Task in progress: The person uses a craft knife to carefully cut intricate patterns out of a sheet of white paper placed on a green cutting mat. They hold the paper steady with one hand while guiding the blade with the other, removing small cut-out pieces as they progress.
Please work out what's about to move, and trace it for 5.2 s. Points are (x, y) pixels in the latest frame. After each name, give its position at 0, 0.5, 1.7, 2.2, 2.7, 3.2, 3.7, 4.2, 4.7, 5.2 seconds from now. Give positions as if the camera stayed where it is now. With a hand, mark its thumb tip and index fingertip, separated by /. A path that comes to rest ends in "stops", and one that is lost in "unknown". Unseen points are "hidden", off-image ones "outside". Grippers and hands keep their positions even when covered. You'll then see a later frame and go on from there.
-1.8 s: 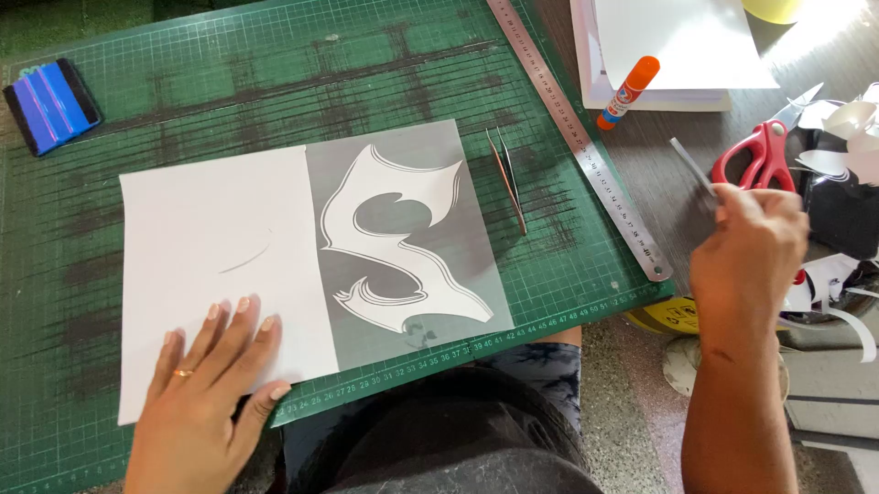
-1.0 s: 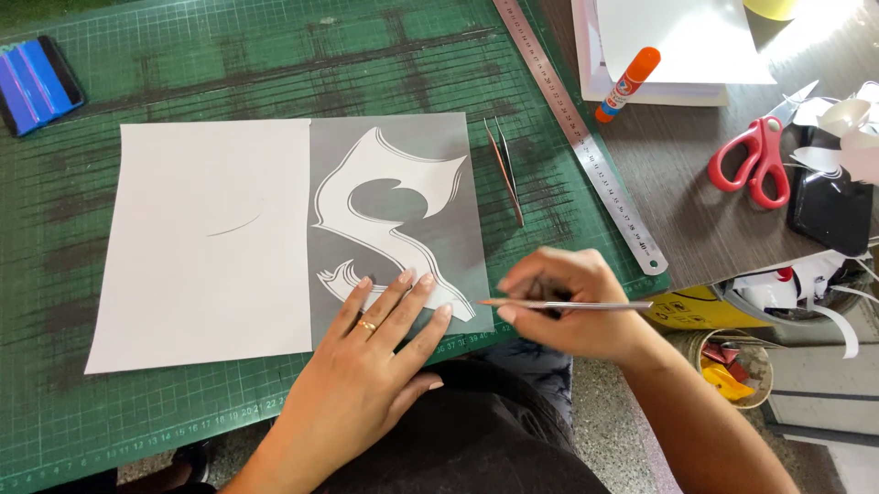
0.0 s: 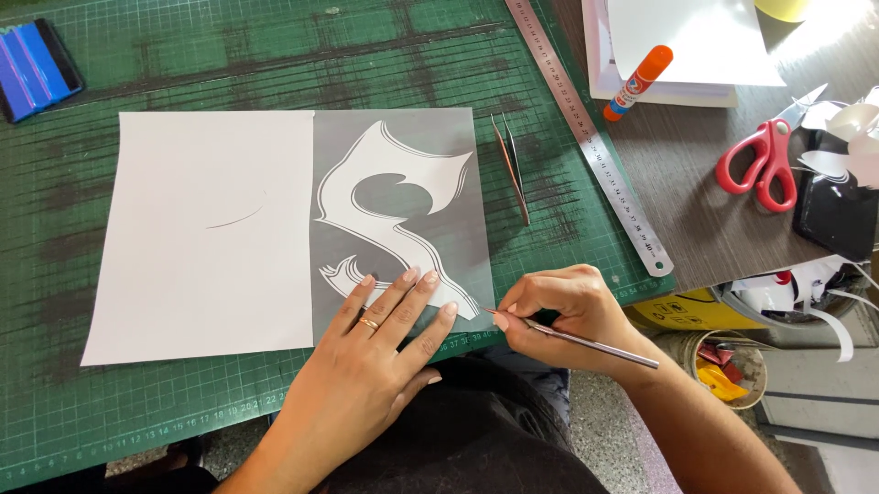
thin silver craft knife: (577, 340) (575, 341) (578, 330) (558, 262) (542, 229) (535, 240) (559, 246) (563, 247) (562, 246) hidden
left hand: (435, 369)/(449, 313) (427, 353)/(448, 309) (421, 353)/(447, 311) (421, 361)/(447, 311) (419, 350)/(446, 308) (431, 376)/(446, 315) (430, 376)/(438, 320) (427, 377)/(434, 321) (429, 377)/(437, 321) (440, 359)/(440, 316)
right hand: (492, 316)/(531, 326) (491, 319)/(531, 328) (493, 317)/(525, 326) (492, 282)/(516, 288) (480, 252)/(503, 258) (470, 260)/(497, 269) (492, 252)/(509, 265) (498, 252)/(512, 263) (497, 253)/(510, 265) (535, 215)/(547, 231)

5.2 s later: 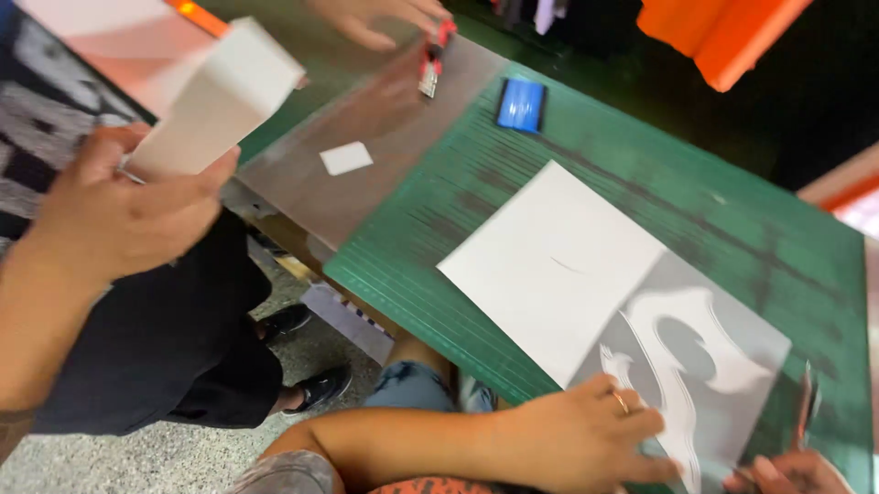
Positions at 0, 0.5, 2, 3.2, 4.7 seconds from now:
thin silver craft knife: hidden hidden (871, 382) outside outside
thin white cut-out strip: hidden hidden (740, 340) outside hidden
left hand: (635, 492)/(679, 464) (634, 484)/(622, 463) outside/(681, 468) outside outside

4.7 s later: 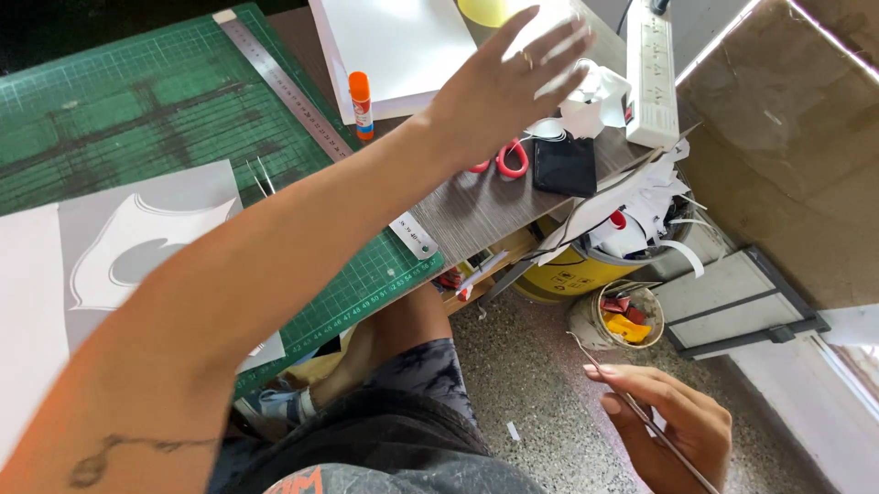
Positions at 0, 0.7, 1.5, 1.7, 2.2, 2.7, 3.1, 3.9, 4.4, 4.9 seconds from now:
white and translucent sheet with letter S design: (58, 285) (58, 285) (79, 300) (71, 298) (87, 296) (118, 283) (114, 265) (129, 270) stops
thin silver craft knife: (646, 419) (429, 387) (318, 280) (334, 264) (449, 239) (446, 242) (415, 275) (373, 304) (373, 307) (378, 292)
metal tweezers: (261, 178) (261, 178) (261, 178) (286, 198) (403, 187) stops
left hand: (505, 107)/(584, 70) (86, 367)/(95, 291) (186, 476)/(206, 403) (127, 476)/(152, 432) (201, 470)/(214, 393) (179, 432)/(234, 398) (233, 448)/(237, 361) (303, 379)/(320, 331) stops
right hand: (599, 395)/(602, 378) (388, 383)/(379, 348) (293, 278)/(276, 258) (313, 251)/(309, 245) (439, 200)/(434, 204) (430, 204)/(435, 197) (403, 267)/(404, 238) (308, 308)/(334, 301) (309, 309)/(334, 305) (311, 307)/(341, 302)

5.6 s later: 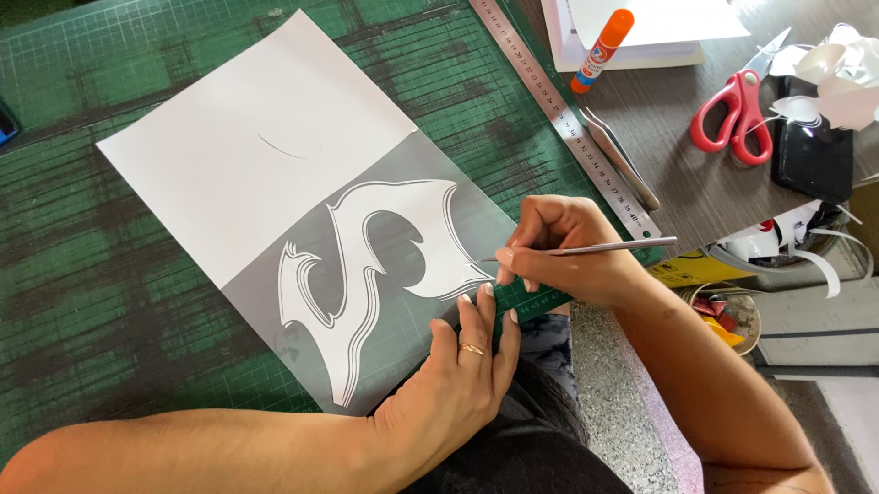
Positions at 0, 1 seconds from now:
thin silver craft knife: (584, 250) (559, 159)
right hand: (499, 255)/(537, 256) (488, 140)/(521, 158)

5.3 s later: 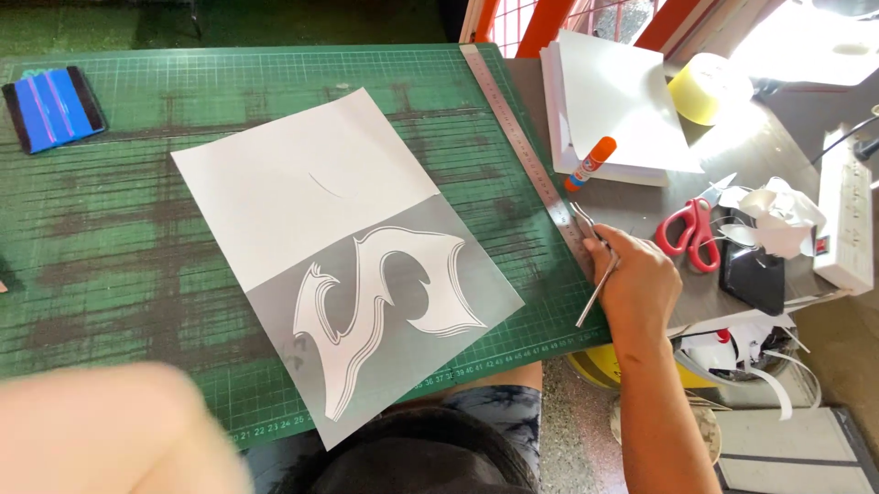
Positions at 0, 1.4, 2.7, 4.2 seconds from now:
thin silver craft knife: (599, 285) (509, 336) (678, 333) (528, 327)
metal tweezers: (591, 228) (474, 300) (646, 272) (498, 280)
left hand: (511, 389)/(496, 178) (407, 380)/(406, 250) (400, 378)/(405, 253) (372, 387)/(415, 267)
right hand: (585, 245)/(598, 230) (487, 299)/(476, 293) (671, 284)/(659, 275) (509, 290)/(500, 273)

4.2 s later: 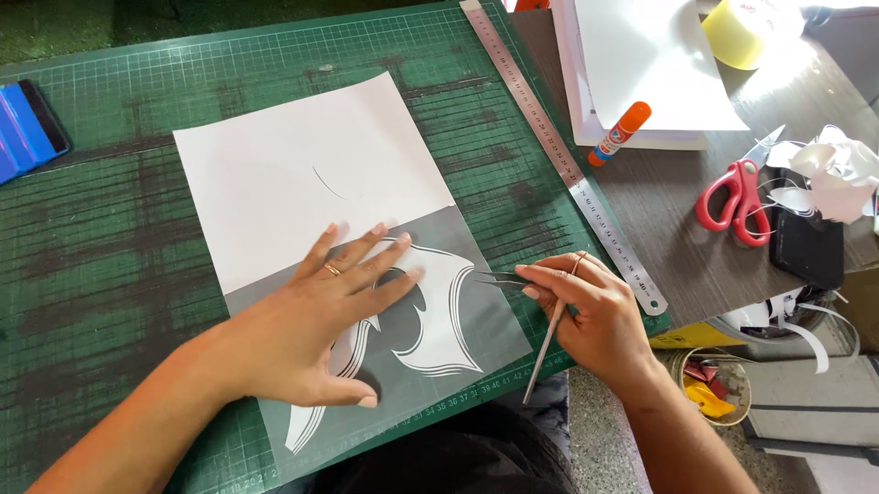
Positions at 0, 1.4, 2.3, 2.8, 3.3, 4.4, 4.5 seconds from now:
thin silver craft knife: (552, 329) (510, 337) (510, 337) (756, 296) (811, 265) (674, 336) (661, 340)
metal tweezers: (515, 279) (471, 299) (472, 299) (761, 245) (824, 233) (664, 266) (636, 272)
left hand: (386, 408)/(421, 274) (406, 412)/(421, 276) (404, 412)/(421, 276) (400, 405)/(418, 277) (398, 403)/(425, 274) (400, 404)/(416, 297) (401, 402)/(418, 298)
right hand: (529, 288)/(517, 271) (490, 294)/(469, 291) (486, 297)/(471, 289) (761, 262)/(758, 245) (842, 240)/(837, 233) (673, 274)/(675, 264) (650, 280)/(649, 272)

